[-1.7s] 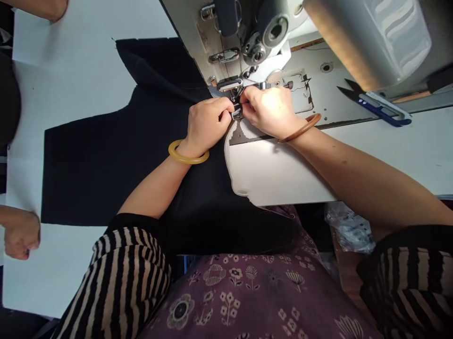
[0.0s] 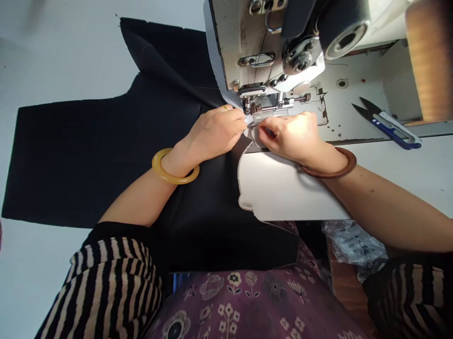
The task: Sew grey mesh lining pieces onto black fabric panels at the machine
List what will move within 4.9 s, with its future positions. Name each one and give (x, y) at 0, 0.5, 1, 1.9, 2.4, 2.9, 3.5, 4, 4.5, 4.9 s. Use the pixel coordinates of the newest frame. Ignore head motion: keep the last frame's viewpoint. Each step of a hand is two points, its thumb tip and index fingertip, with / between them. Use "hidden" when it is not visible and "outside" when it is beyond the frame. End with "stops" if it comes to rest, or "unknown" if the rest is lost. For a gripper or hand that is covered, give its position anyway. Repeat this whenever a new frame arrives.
black fabric panel with grey mesh-backed flap: (150, 148) (145, 148) (147, 143) (145, 144) (148, 148) (146, 175) (122, 234) (123, 229) (128, 220) (124, 220)
left hand: (243, 131)/(243, 133) (235, 138)/(244, 135) (232, 126)/(240, 128) (235, 124)/(242, 123) (236, 124)/(241, 123) (230, 114)/(236, 98) (202, 166)/(204, 161) (197, 160)/(199, 158) (221, 131)/(222, 139) (205, 111)/(208, 127)
right hand: (262, 127)/(262, 127) (261, 128)/(255, 119) (262, 126)/(253, 118) (264, 126)/(257, 119) (267, 126)/(260, 120) (237, 190)/(241, 154) (245, 218)/(251, 213) (216, 142)/(221, 148) (251, 157)/(254, 163) (392, 120)/(365, 114)

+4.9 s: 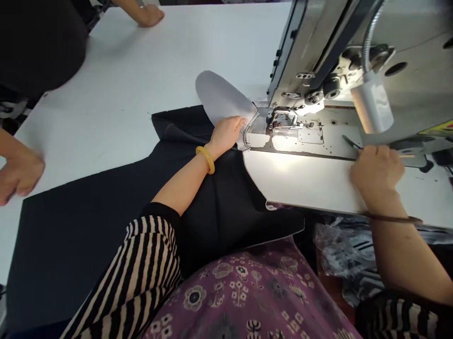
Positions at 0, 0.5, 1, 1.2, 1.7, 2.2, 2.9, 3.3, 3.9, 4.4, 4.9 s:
black fabric panel with grey mesh-backed flap: (159, 184) (158, 184) (155, 184) (155, 184) (155, 182) (155, 180) (165, 170) (174, 166) (191, 168) (195, 163) (194, 164)
blue and white thread snips: (361, 148) (259, 136) (278, 138) (275, 145) (264, 142) (327, 165) (343, 173) stops
left hand: (244, 120)/(240, 131) (245, 119)/(241, 132) (248, 145)/(248, 147) (248, 138)/(245, 142) (251, 127)/(248, 133) (225, 145)/(231, 147) (239, 137)/(246, 127) (255, 151)/(251, 137) (256, 150)/(261, 151) (254, 154)/(262, 153) (255, 155)/(262, 154)
right hand: (361, 148)/(347, 145) (251, 139)/(261, 141) (271, 140)/(288, 148) (267, 147)/(278, 153) (258, 144)/(266, 150) (308, 163)/(307, 158) (251, 138)/(255, 140) (258, 130)/(264, 137) (268, 135)/(272, 136) (268, 136)/(273, 135) (264, 131)/(275, 133)

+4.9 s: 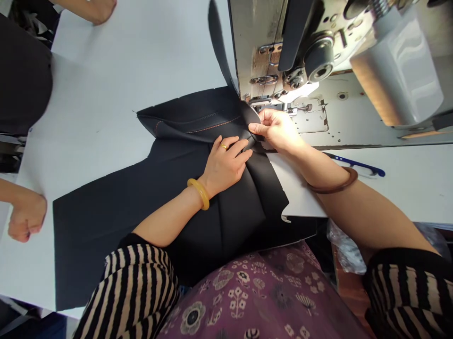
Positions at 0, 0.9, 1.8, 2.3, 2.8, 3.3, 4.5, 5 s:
black fabric panel with grey mesh-backed flap: (170, 184) (169, 185) (174, 207) (181, 215) (193, 215) (177, 179) (195, 167) (168, 186)
left hand: (241, 158)/(250, 154) (240, 157)/(247, 154) (235, 148)/(246, 137) (244, 146)/(251, 139) (252, 135)/(257, 129) (252, 137)/(258, 127) (251, 140)/(258, 135) (251, 136)/(257, 135)
right hand: (247, 127)/(260, 127) (248, 140)/(250, 136) (254, 151)/(247, 149) (261, 147)/(252, 149) (269, 136)/(263, 139) (267, 140)/(259, 140) unknown

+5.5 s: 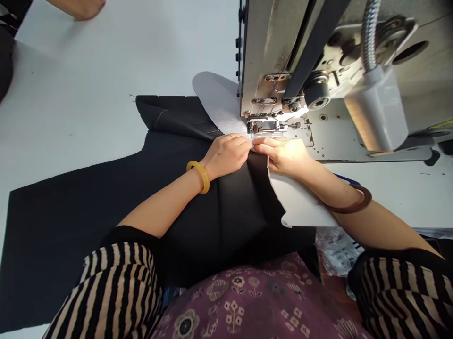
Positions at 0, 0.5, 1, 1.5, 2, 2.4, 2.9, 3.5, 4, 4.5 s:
black fabric panel with grey mesh-backed flap: (159, 188) (157, 175) (157, 169) (153, 163) (168, 170) (168, 167) (172, 174) (168, 173) (162, 166) (162, 157)
left hand: (246, 146)/(247, 149) (246, 145)/(245, 150) (246, 143)/(245, 148) (252, 147)/(246, 147) (241, 145)/(242, 141) (241, 137)/(242, 139) (240, 137)/(245, 135) (246, 149)/(245, 149) (246, 147)/(244, 151) (245, 142)/(244, 146)
right hand: (266, 154)/(252, 151) (266, 153)/(254, 149) (266, 152)/(254, 147) (264, 153)/(252, 145) (260, 143)/(247, 129) (257, 132)/(246, 127) (253, 137)/(248, 131) (255, 148)/(252, 142) stops

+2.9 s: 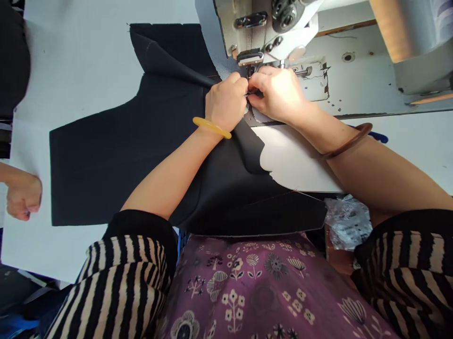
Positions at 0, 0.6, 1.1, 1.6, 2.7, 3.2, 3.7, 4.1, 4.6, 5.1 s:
black fabric panel with grey mesh-backed flap: (170, 141) (166, 140) (160, 133) (160, 124) (161, 119) (160, 118) (159, 112) (160, 118) (169, 143) (150, 173)
left hand: (238, 97)/(245, 96) (244, 110)/(245, 112) (244, 108)/(244, 115) (244, 104)/(245, 110) (237, 101)/(245, 107) (236, 100)/(245, 106) (236, 94)/(243, 100) (237, 96)/(245, 99) (237, 98)/(244, 101) (213, 124)/(221, 114)
right hand: (252, 96)/(249, 91) (256, 109)/(255, 105) (258, 107)/(259, 108) (258, 106)/(259, 105) (259, 109)/(258, 99) (259, 106)/(258, 98) (260, 111)/(257, 102) (260, 109)/(257, 100) (259, 114)/(258, 103) (234, 112)/(241, 117)

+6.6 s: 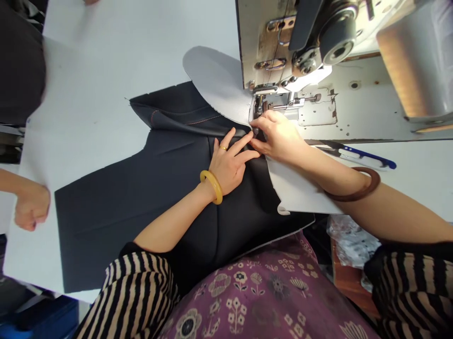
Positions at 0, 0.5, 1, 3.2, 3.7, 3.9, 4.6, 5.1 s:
black fabric panel with grey mesh-backed flap: (177, 184) (178, 184) (178, 185) (191, 197) (192, 197) (191, 196) (185, 202) (186, 204)
left hand: (240, 160)/(256, 155) (242, 161)/(254, 152) (240, 160)/(254, 153) (236, 116)/(229, 120) (239, 116)/(232, 119) (238, 117)/(233, 120) (242, 116)/(230, 122) (240, 117)/(230, 124)
right hand: (252, 139)/(248, 129) (260, 119)/(262, 124) (259, 118)/(262, 121) unknown

